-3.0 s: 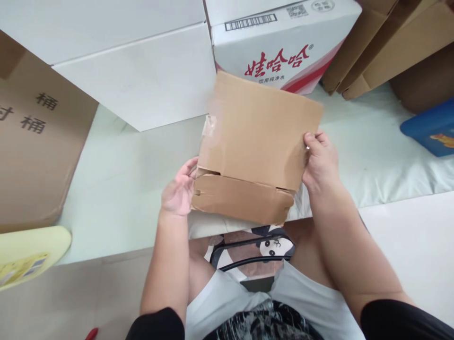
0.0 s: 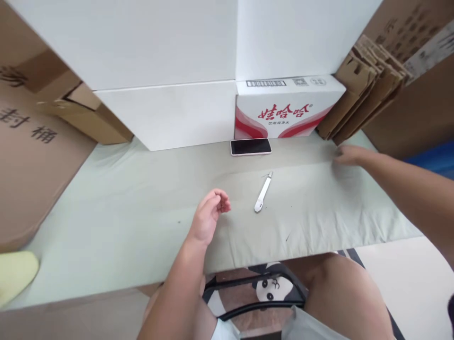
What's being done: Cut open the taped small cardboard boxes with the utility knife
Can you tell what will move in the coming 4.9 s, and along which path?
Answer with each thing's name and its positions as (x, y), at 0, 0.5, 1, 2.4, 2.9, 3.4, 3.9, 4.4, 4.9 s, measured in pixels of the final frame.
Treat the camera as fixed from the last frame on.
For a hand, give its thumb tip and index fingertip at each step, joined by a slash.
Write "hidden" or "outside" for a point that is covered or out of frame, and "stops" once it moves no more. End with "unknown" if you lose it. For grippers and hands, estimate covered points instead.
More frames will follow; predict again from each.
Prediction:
small taped cardboard box: (92, 117) (92, 117) (102, 128) (207, 167) (207, 167) (207, 167) (196, 162) (222, 193) (239, 202)
small cardboard box with raised flaps: hidden (86, 91) (86, 91) (86, 91) (84, 111) (81, 127) (80, 141) stops
left hand: (223, 195)/(224, 198) (113, 220)/(136, 218) (55, 234)/(87, 228) (70, 236)/(73, 249) (69, 226)/(74, 236) (51, 238)/(53, 248) (131, 194)/(134, 174) unknown

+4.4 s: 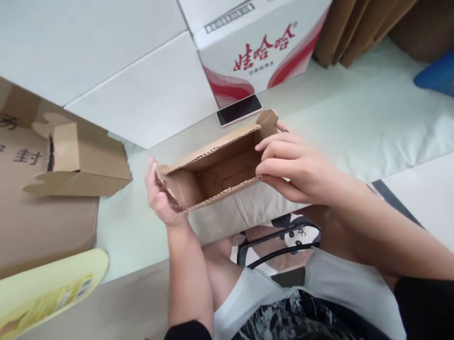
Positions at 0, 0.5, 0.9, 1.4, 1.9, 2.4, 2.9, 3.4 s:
small taped cardboard box: (216, 168) (234, 171) (236, 166) (233, 160) (233, 160) (237, 161) (238, 160) (216, 142)
right hand: (258, 170)/(256, 181) (301, 153)/(297, 166) (310, 140)/(293, 156) (314, 139)/(304, 132) (274, 149)/(275, 129) (268, 151)/(261, 142) (272, 150)/(262, 139) (275, 149)/(269, 122)

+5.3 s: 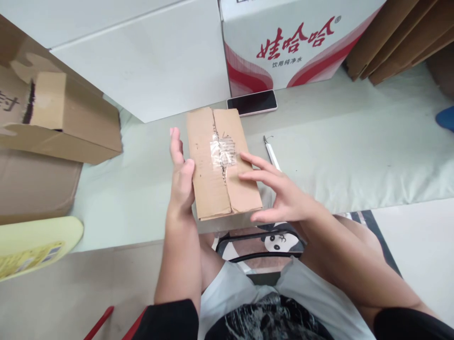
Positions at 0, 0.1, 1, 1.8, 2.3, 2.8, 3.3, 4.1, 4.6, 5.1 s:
white utility knife: (272, 155) (272, 155) (272, 155) (268, 163) (266, 162) (264, 162) (265, 161) (261, 165) (264, 171) (262, 167)
right hand: (248, 219)/(235, 179) (245, 216)/(235, 178) (262, 177)/(260, 157) (268, 167)/(264, 169) (268, 166)/(263, 168) (264, 170)/(261, 170) (264, 170)/(261, 172) (261, 172)/(258, 174) (261, 175)/(257, 178) (260, 170)/(253, 170)

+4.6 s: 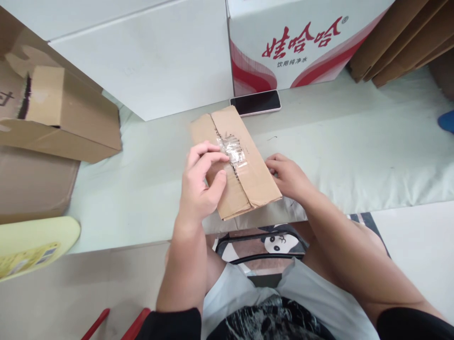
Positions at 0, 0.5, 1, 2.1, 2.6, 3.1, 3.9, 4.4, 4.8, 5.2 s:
white utility knife: (272, 171) (270, 167) (268, 163) (299, 156) (316, 154) (294, 178) (325, 176) (334, 187) (307, 185) (312, 175)
right hand: (264, 175)/(260, 178) (264, 170)/(257, 170) (270, 169)/(256, 162) (295, 158)/(287, 134) (298, 156)/(296, 140) (261, 169)/(261, 168) (287, 158)/(292, 145) (283, 163)/(275, 160) (263, 165)/(267, 172) (264, 162)/(267, 169)

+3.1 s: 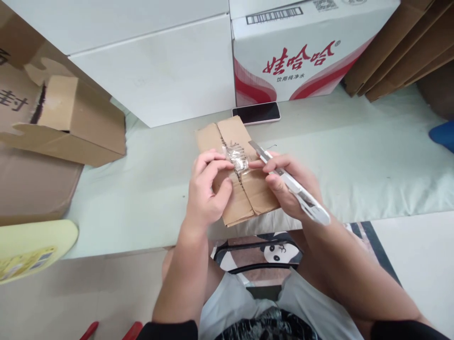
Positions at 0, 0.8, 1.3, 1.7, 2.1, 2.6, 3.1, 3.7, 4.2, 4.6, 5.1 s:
small taped cardboard box: (238, 170) (240, 169) (241, 169) (239, 169) (239, 169) (240, 170) (241, 170) (239, 170) (240, 170) (242, 174) (246, 186)
white utility knife: (294, 186) (323, 185) (332, 195) (306, 193) (310, 183) (310, 182) (308, 179) (307, 179) (305, 177) (311, 179) (330, 181)
left hand: (226, 176)/(234, 170) (228, 177)/(235, 171) (231, 177)/(235, 170) (230, 177)/(236, 170) (229, 178)/(236, 171) (230, 178)/(236, 171) (230, 178)/(236, 171) (231, 178)/(237, 171) (231, 178)/(237, 172) (233, 184)/(240, 179) (236, 191)/(244, 193)
right hand: (262, 176)/(263, 175) (287, 167)/(292, 154) (284, 172)/(276, 168) (264, 173)/(268, 180) (265, 169)/(268, 176) (266, 169)/(270, 176) (267, 168)/(270, 173) (264, 165)/(267, 173) (263, 166)/(267, 174) (266, 168)/(272, 178) (264, 173)/(274, 180)

